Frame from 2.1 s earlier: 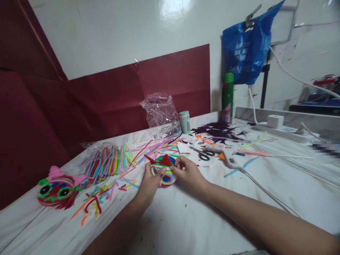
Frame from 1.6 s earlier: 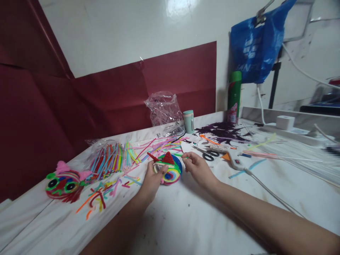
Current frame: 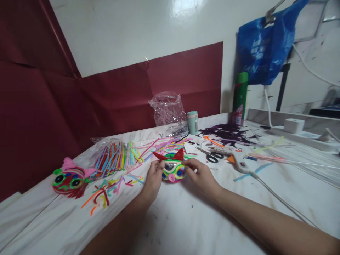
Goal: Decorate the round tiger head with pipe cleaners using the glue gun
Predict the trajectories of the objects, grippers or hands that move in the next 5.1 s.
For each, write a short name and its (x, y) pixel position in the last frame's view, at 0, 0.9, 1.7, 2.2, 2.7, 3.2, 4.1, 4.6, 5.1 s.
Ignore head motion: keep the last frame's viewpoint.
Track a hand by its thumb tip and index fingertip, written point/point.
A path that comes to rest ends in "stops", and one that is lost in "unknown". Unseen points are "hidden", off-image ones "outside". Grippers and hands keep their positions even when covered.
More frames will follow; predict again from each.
round tiger head with red ears: (172, 167) (171, 169) (172, 170) (172, 168) (172, 165) (164, 160) (188, 136) (177, 154) (173, 166)
left hand: (164, 160)/(164, 164) (173, 166)/(164, 162) (177, 169)/(166, 162) unknown
right hand: (187, 167)/(181, 165) (183, 175)/(174, 171) (181, 173)/(184, 171) unknown

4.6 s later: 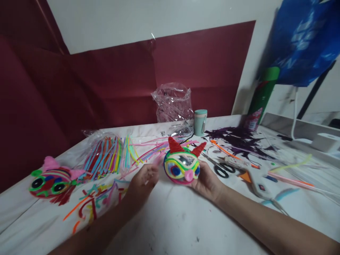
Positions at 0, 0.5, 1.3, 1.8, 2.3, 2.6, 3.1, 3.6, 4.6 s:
round tiger head with red ears: (182, 166) (177, 183) (173, 186) (170, 184) (168, 182) (167, 180) (168, 172) (164, 174) (164, 178)
left hand: (159, 174)/(158, 172) (157, 180)/(166, 178) (157, 182)/(164, 175) (163, 192)/(164, 176) (160, 182)/(164, 171) (159, 180)/(163, 170) (166, 188)/(156, 167) (163, 185)/(151, 163) (167, 191)/(162, 166)
right hand: (193, 159)/(183, 158) (187, 174)/(178, 173) (183, 179)/(176, 172) (181, 181)/(175, 173) (187, 168)/(173, 170) (177, 186)/(174, 166) (178, 178)/(177, 168) (178, 176)/(173, 169) (181, 176)/(182, 178)

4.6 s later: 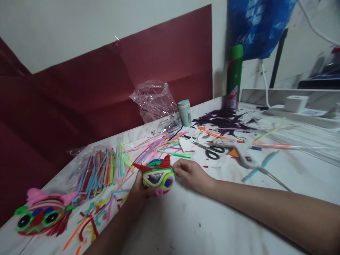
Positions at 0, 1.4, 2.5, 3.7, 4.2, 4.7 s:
round tiger head with red ears: (158, 177) (158, 178) (159, 184) (161, 180) stops
left hand: (162, 190)/(154, 166) (156, 183)/(149, 170) (164, 192)/(148, 172) (169, 194)/(152, 170) (167, 194)/(150, 170) (150, 179)/(150, 170)
right hand: (173, 171)/(175, 173) (170, 178)/(171, 172) (167, 193)/(165, 170) (169, 177)/(166, 169) (170, 173)/(164, 167) (171, 171)/(167, 168)

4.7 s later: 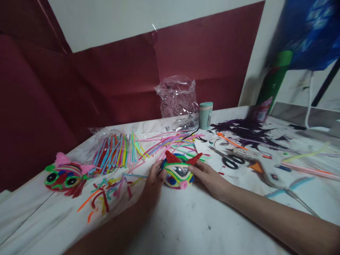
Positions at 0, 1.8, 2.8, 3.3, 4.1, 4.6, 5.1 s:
left hand: (166, 169)/(164, 161) (173, 173)/(168, 161) (175, 173)/(170, 159) (174, 174)/(169, 163) stops
right hand: (188, 166)/(182, 162) (228, 125)/(227, 132) (230, 122)/(232, 132) (218, 132)/(221, 137) (219, 134)/(228, 143) (215, 135)/(217, 143) (219, 131)/(222, 134)

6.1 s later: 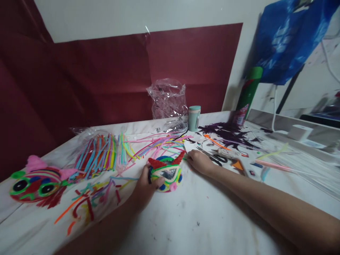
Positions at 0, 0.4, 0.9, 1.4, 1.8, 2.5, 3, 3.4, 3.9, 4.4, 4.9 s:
green pipe cleaner: (185, 157) (195, 143) (179, 176) (173, 185) (173, 185) (174, 187) stops
right hand: (189, 160)/(189, 162) (197, 147)/(198, 149) (183, 179)/(190, 185) (182, 191)/(184, 194) (182, 191)/(185, 194) (182, 193)/(184, 197) (183, 196)/(183, 198) (183, 185)/(181, 192) (182, 189)/(181, 195) (183, 189)/(181, 194) (184, 190)/(179, 193)

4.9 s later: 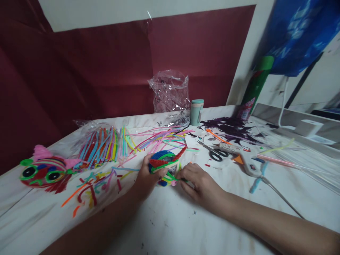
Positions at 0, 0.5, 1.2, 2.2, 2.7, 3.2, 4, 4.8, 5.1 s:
right hand: (181, 180)/(176, 183) (180, 182)/(176, 184) (179, 183)/(177, 184) (182, 182)/(174, 182) (183, 180)/(173, 181) (184, 179)/(174, 182) (183, 184)/(182, 190) (182, 186)/(181, 191) (182, 183)/(181, 188)

